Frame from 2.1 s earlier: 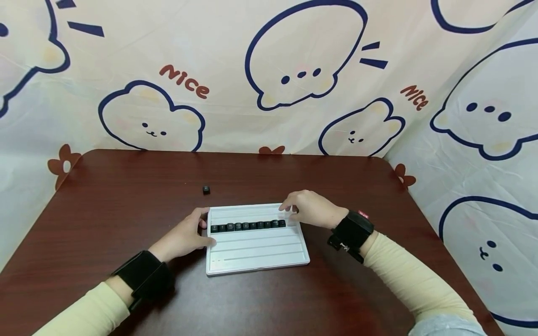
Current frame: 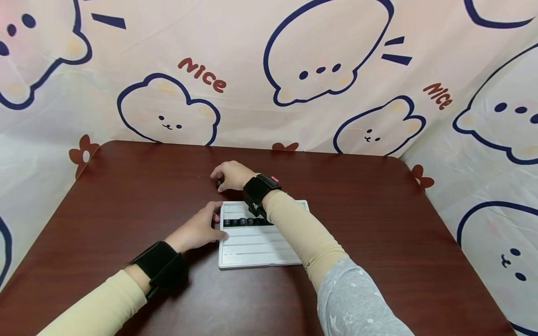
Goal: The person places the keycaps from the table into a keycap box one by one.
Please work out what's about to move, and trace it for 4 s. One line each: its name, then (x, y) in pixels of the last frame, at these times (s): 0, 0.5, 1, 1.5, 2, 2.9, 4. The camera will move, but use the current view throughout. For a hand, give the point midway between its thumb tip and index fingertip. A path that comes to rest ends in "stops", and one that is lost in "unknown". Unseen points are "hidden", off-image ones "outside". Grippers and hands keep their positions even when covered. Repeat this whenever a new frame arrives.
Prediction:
black keycap: (219, 182) (220, 183) (231, 185) (248, 188) (263, 195) (296, 208) (305, 218)
right hand: (224, 184) (227, 185) (239, 186) (255, 191) (270, 199) (303, 210) (311, 222)

